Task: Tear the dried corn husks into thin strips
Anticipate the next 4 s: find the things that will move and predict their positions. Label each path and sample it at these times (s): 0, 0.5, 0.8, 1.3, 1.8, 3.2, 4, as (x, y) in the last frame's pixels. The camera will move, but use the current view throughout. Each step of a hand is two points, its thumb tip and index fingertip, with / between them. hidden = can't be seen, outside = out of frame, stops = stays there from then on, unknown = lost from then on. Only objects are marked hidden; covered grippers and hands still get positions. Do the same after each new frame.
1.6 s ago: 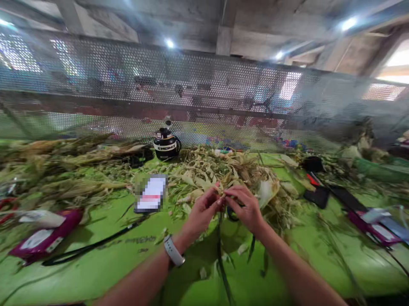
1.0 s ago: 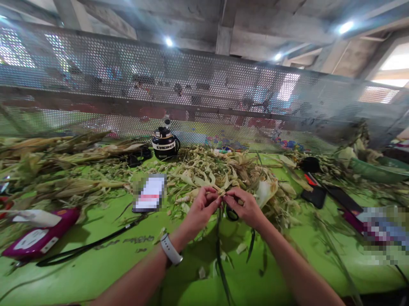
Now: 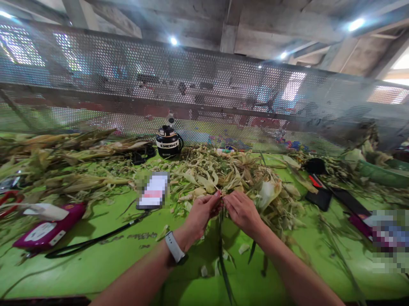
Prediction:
small pale corn husk piece: (222, 196) (224, 194) (223, 195) (222, 203) (221, 203) (222, 204) (220, 195)
left hand: (223, 194)/(222, 203) (225, 195)/(223, 207) (226, 195)/(221, 208) (230, 206)/(223, 215) (229, 208)/(221, 215) (226, 206)/(220, 214) (221, 197)/(218, 204)
right hand: (225, 201)/(223, 204) (227, 201)/(224, 204) (227, 200)/(225, 204) (227, 213)/(221, 199) (225, 215)/(221, 203) (225, 213)/(222, 203) (231, 197)/(230, 179)

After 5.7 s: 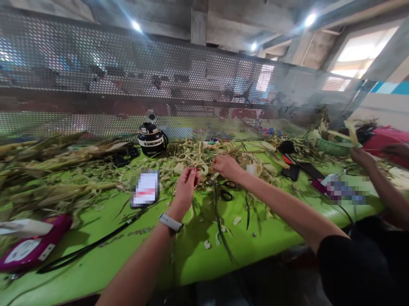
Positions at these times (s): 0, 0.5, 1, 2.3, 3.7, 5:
small pale corn husk piece: (197, 169) (203, 170) (201, 171) (213, 179) (212, 183) (220, 188)
thin corn husk strip: (213, 174) (208, 163) (206, 169) (224, 180) hidden hidden
left hand: (198, 169)/(197, 173) (202, 172)/(200, 172) (196, 168)/(196, 169) (213, 180)/(209, 181) (213, 181)/(210, 187) (217, 186)/(214, 192)
right hand: (214, 168)/(213, 171) (210, 160)/(210, 162) (207, 168)/(206, 169) (228, 187)/(228, 191) (216, 185)/(216, 189) (218, 182)/(220, 184)

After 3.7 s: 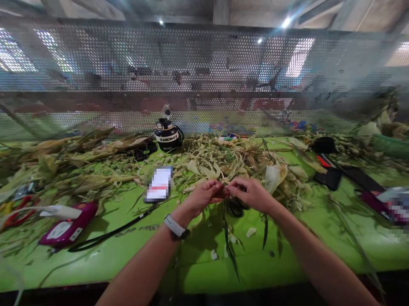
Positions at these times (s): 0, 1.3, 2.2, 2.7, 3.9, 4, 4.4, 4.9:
small pale corn husk piece: (224, 186) (233, 194) (244, 205) (225, 181) (219, 182) (220, 183) (218, 188) (240, 194)
left hand: (225, 185)/(221, 190) (228, 192)/(225, 198) (233, 205)/(235, 209) (211, 189)/(214, 193) (215, 179)/(215, 184) (216, 179)/(217, 184) (213, 183)/(216, 186) (224, 203)/(232, 200)
right hand: (229, 189)/(229, 194) (231, 185)/(233, 187) (236, 181)/(239, 185) (240, 184)/(244, 187) (230, 185)/(228, 192) (227, 187)/(228, 194) (219, 198)/(224, 205) (243, 175)/(246, 183)

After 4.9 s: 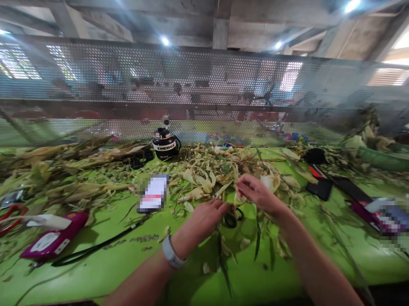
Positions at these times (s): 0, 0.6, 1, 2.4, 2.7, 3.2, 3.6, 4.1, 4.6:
small pale corn husk piece: (233, 204) (229, 203) (209, 194) (214, 193) (211, 195) (215, 192) (218, 194) (225, 196) (223, 199)
left hand: (218, 213)/(226, 210) (222, 206)/(223, 214) (207, 188)/(209, 193) (212, 191)/(214, 190) (208, 190)/(211, 191) (211, 192)/(212, 201) (212, 196)/(211, 180) (224, 201)/(225, 209) (220, 204)/(218, 204)
right hand: (236, 184)/(239, 192) (221, 200)/(224, 203) (220, 200)/(218, 206) (213, 202)/(213, 201) (213, 202)/(216, 207) (217, 197)/(222, 205) (223, 190)/(227, 198) (233, 181)/(238, 188) (231, 182)/(229, 185)

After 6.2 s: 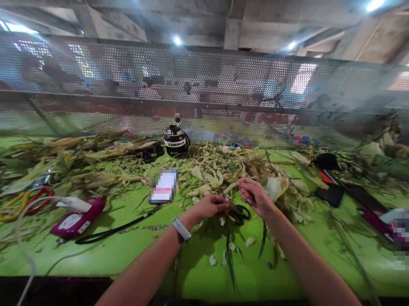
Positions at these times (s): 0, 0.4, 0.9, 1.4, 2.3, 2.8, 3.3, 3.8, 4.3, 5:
small pale corn husk piece: (226, 212) (229, 228) (231, 231) (230, 235) (229, 236) (228, 232) (232, 213) (231, 214) (233, 213) (234, 225)
left hand: (233, 208)/(229, 213) (237, 216)/(230, 222) (232, 222)/(231, 219) (228, 219)/(229, 216) (228, 225)/(227, 219) (222, 217)/(227, 218) (228, 209)/(231, 207) (227, 208)/(233, 204) (226, 207)/(232, 199) (233, 211)/(231, 215)
right hand: (239, 184)/(239, 187) (228, 193)/(228, 193) (227, 208)/(225, 206) (228, 211)/(223, 205) (228, 212)/(222, 207) (227, 211)/(223, 207) (232, 210)/(227, 207) (232, 207)/(230, 205) (233, 205)/(232, 205) (230, 202)/(231, 203)

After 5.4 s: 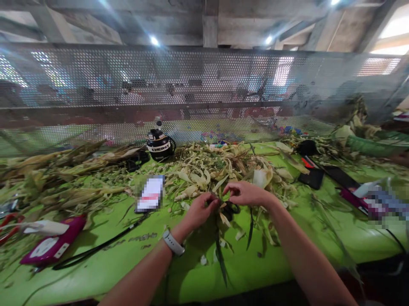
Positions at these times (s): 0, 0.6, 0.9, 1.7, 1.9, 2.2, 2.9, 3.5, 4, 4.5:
small pale corn husk piece: (223, 216) (223, 217) (224, 217) (216, 194) (217, 194) (219, 194) (218, 197) (219, 206) (215, 205) (217, 198)
left hand: (219, 201)/(216, 207) (223, 210)/(218, 216) (221, 207)/(220, 214) (208, 190)/(210, 197) (205, 187)/(210, 189) (205, 185)/(210, 189) (211, 188)/(211, 194) (214, 193)/(214, 199) (217, 193)/(218, 198) (213, 203)/(218, 197)
right hand: (232, 200)/(225, 197) (221, 190)/(216, 186) (222, 188)/(222, 189) (228, 187)/(234, 194) (228, 185)/(232, 192) (225, 187)/(230, 193) (223, 182)/(231, 187) (222, 187)/(231, 192) (221, 184)/(221, 189) (220, 183)/(222, 190)

